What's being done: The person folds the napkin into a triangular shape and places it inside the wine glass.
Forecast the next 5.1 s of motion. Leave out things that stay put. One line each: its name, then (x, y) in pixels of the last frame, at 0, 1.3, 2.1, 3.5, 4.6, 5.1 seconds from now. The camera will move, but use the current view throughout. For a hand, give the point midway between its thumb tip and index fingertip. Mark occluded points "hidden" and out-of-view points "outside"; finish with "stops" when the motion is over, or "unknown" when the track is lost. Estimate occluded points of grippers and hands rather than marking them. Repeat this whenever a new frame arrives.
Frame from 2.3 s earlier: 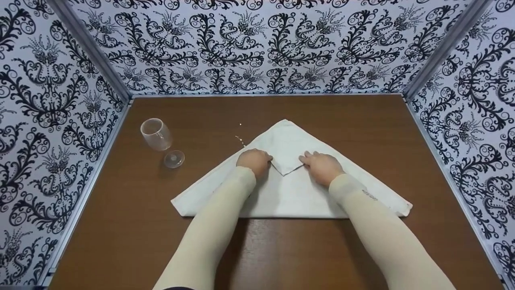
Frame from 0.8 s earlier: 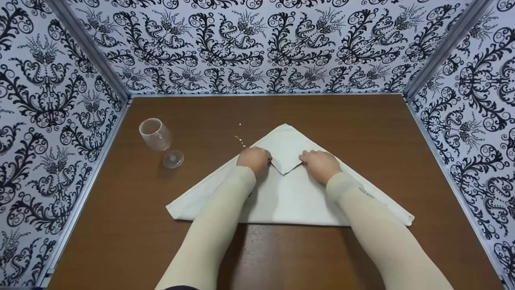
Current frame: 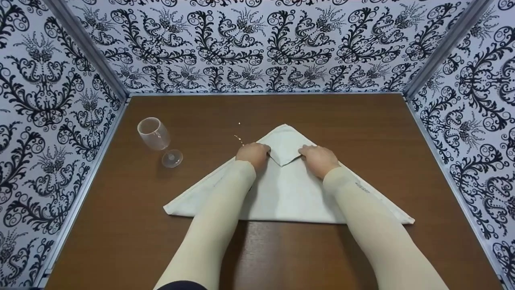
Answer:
white cloth napkin: (286, 183) (285, 190) stops
left hand: (268, 157) (263, 157) (263, 148) (268, 155) (276, 176) (278, 180)
right hand: (302, 157) (302, 159) (299, 152) (297, 155) (297, 172) unknown

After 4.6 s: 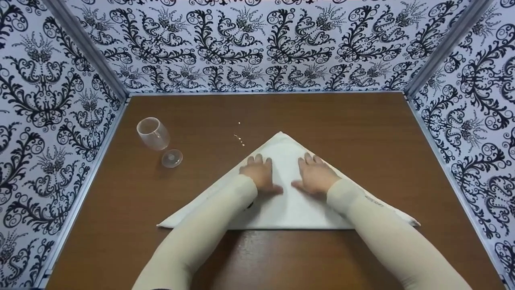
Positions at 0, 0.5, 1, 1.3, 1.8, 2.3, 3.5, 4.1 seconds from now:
white cloth napkin: (286, 192) (285, 191) (285, 190) (285, 190) (285, 189) (285, 185) (282, 173) (282, 173)

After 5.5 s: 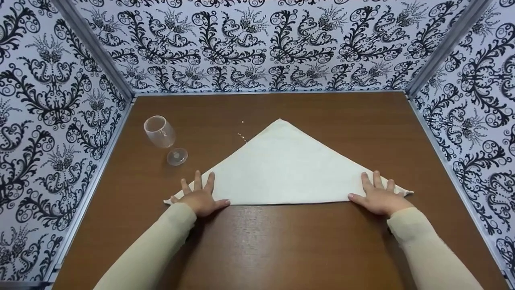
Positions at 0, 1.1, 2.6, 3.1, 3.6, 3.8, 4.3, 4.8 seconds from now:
white cloth napkin: (285, 171) (287, 166) (291, 159) (293, 156) (294, 155) stops
left hand: (223, 189) (226, 182) (243, 170) (246, 164) (257, 167) (257, 164) (255, 161) (255, 158)
right hand: (358, 187) (363, 181) (344, 178) (343, 175) (334, 174) stops

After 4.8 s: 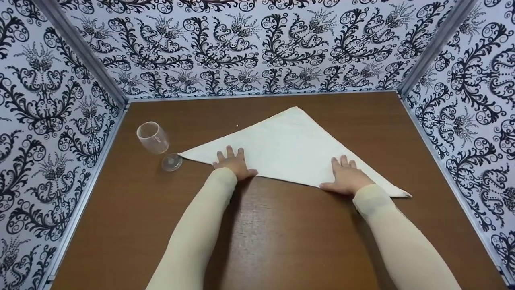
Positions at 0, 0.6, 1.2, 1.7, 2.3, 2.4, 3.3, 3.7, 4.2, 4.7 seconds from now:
left hand: (250, 162) (263, 165) (262, 162) (267, 161) stops

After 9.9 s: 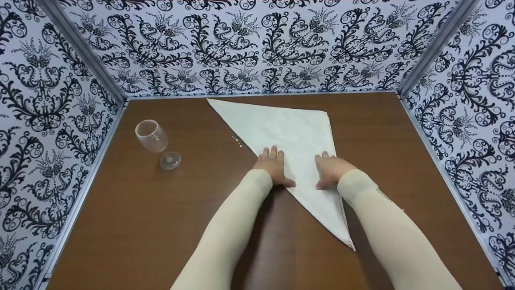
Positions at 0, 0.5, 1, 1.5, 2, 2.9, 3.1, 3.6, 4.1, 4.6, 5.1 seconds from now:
white cloth napkin: (294, 150) (294, 150) (296, 151) (296, 151) (295, 153) (294, 155) (295, 157) (295, 158) (294, 159) stops
left hand: (290, 168) (302, 175) (300, 178) (299, 179) (298, 175) (295, 178) (294, 179) (290, 179) (295, 176) (291, 178) (288, 178)
right hand: (318, 173) (317, 168) (316, 170) (315, 172) (314, 176) (317, 159) (319, 163) stops

